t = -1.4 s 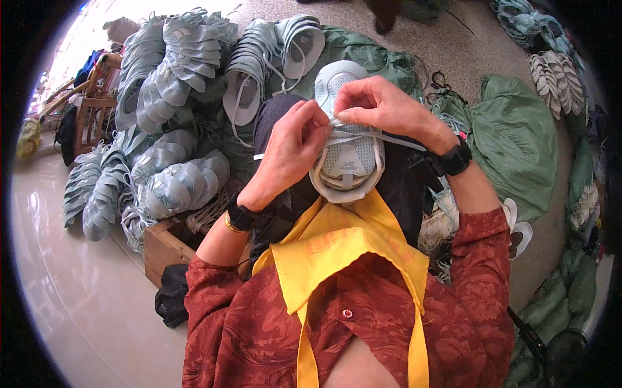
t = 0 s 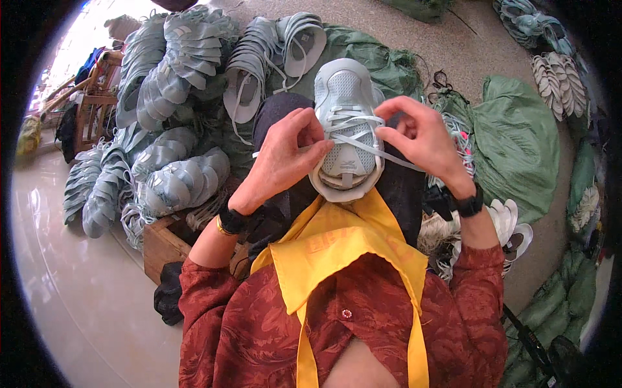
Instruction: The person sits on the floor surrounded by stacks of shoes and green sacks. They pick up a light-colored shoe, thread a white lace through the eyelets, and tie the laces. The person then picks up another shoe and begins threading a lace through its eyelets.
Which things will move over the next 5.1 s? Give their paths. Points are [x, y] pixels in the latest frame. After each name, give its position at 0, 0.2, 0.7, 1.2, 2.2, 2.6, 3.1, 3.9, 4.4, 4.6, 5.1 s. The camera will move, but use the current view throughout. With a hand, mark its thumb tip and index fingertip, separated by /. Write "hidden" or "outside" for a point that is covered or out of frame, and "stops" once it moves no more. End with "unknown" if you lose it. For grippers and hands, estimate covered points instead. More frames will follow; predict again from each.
pale flat shoelace: [352, 133] [348, 134] [344, 134] [344, 135] [345, 133] [350, 144] [377, 143] [356, 120] [356, 121] [356, 121] [348, 121]
left hand: [328, 144]/[317, 139] [327, 143]/[316, 142] [285, 145]/[273, 143] [301, 158]/[289, 151] [299, 156]/[289, 164] [289, 157]/[277, 165] [325, 153]/[317, 159] [347, 186]/[335, 173] [347, 185]/[347, 169] [346, 185]/[349, 172] [348, 189]/[357, 173]
right hand: [381, 131]/[384, 117] [366, 132]/[370, 124] [379, 139]/[382, 130] [379, 149]/[385, 141] [384, 95]/[378, 88] [394, 140]/[410, 150] [480, 123]/[469, 150] [371, 144]/[377, 142] [367, 138]/[373, 134] [366, 138]/[371, 136] [358, 132]/[362, 132]

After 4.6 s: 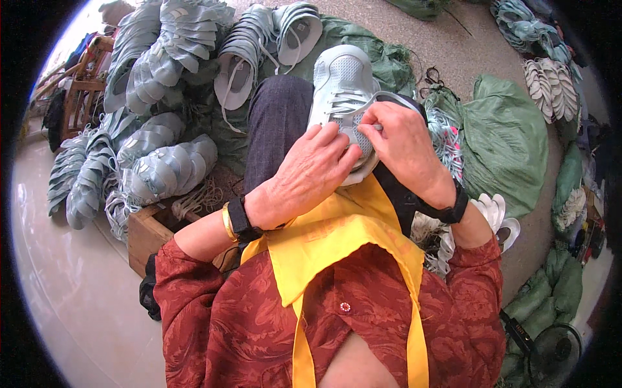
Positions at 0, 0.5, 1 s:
right hand: [366, 124]/[371, 122] [358, 117]/[362, 118] [356, 121]/[358, 126]

